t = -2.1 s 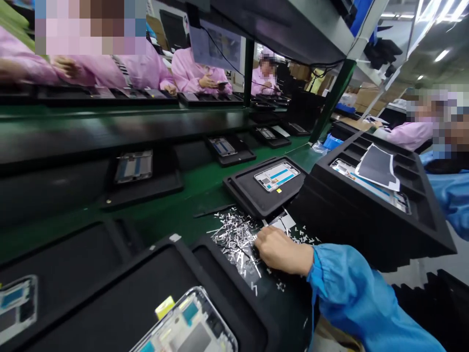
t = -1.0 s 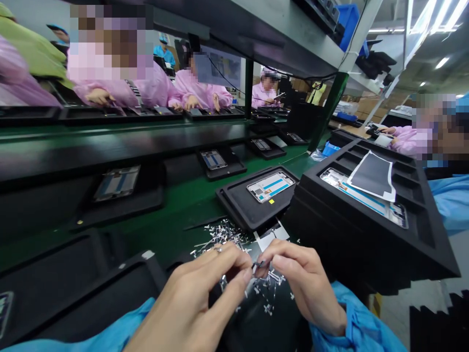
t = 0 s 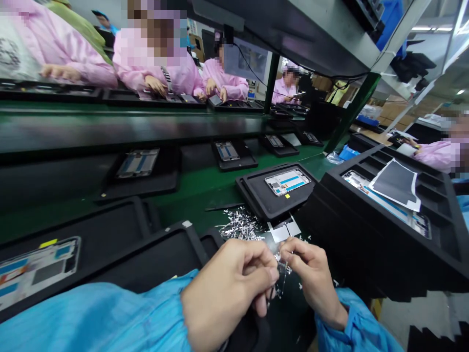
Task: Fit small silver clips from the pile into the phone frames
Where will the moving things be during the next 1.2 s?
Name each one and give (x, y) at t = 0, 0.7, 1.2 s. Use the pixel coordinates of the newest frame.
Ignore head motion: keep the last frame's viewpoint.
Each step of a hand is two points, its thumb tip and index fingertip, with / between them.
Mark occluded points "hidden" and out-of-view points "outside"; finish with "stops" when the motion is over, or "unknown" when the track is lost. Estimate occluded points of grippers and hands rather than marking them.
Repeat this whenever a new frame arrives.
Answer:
left hand: (287, 277)/(275, 289) (143, 286)/(137, 312) (153, 300)/(154, 318)

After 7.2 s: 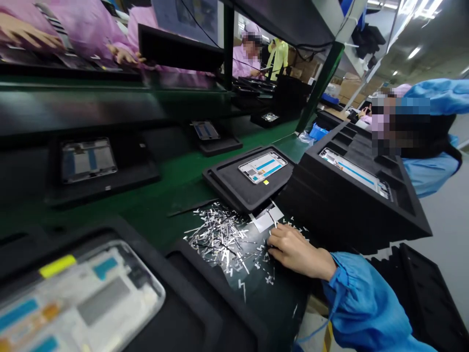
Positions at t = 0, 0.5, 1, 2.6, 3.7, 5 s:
black foam tray: hidden hidden (151, 325) (82, 329) stops
right hand: (266, 250)/(271, 250) (263, 247)/(267, 249) (260, 245)/(263, 253) (290, 234)/(288, 234) (143, 317)/(139, 329) (112, 324)/(136, 327)

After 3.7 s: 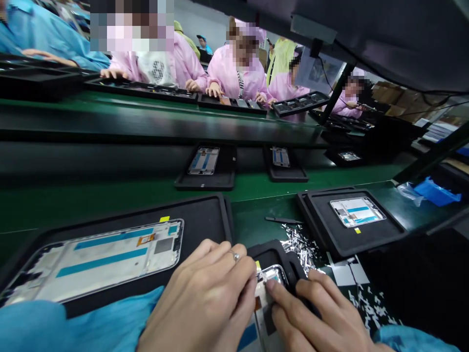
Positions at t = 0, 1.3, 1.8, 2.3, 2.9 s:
left hand: (251, 270)/(251, 293) (233, 271)/(246, 288) unknown
right hand: (296, 316)/(274, 317) (285, 307)/(270, 313) (281, 304)/(266, 311) (283, 312)/(268, 314) (283, 306)/(260, 318)

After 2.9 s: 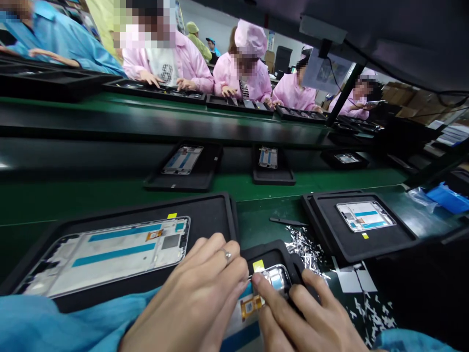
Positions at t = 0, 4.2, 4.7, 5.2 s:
small silver clip strip: hidden (324, 296) (353, 298) outside
right hand: (289, 311)/(264, 321) (323, 310)/(330, 314) (360, 295)/(355, 310) outside

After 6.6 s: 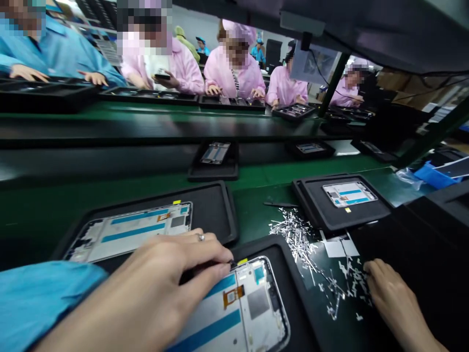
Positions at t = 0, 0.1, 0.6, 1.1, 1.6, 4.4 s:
left hand: (222, 263)/(230, 264) (215, 268)/(231, 261) (252, 264)/(260, 283) (235, 262)/(233, 286) (233, 261)/(231, 283) (217, 273)/(236, 268)
right hand: (367, 274)/(366, 282) (368, 273)/(364, 278) (271, 290)/(265, 294) (275, 267)/(263, 251) (268, 286)/(260, 302) (260, 289)/(251, 294)

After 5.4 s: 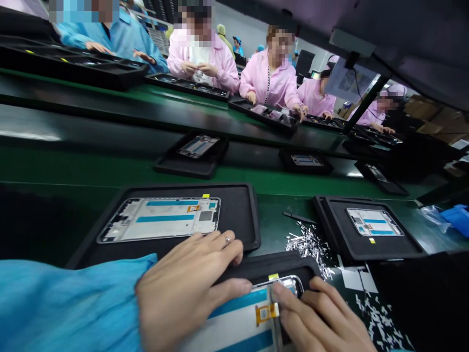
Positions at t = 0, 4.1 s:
right hand: (299, 328)/(276, 322) (413, 341)/(396, 346)

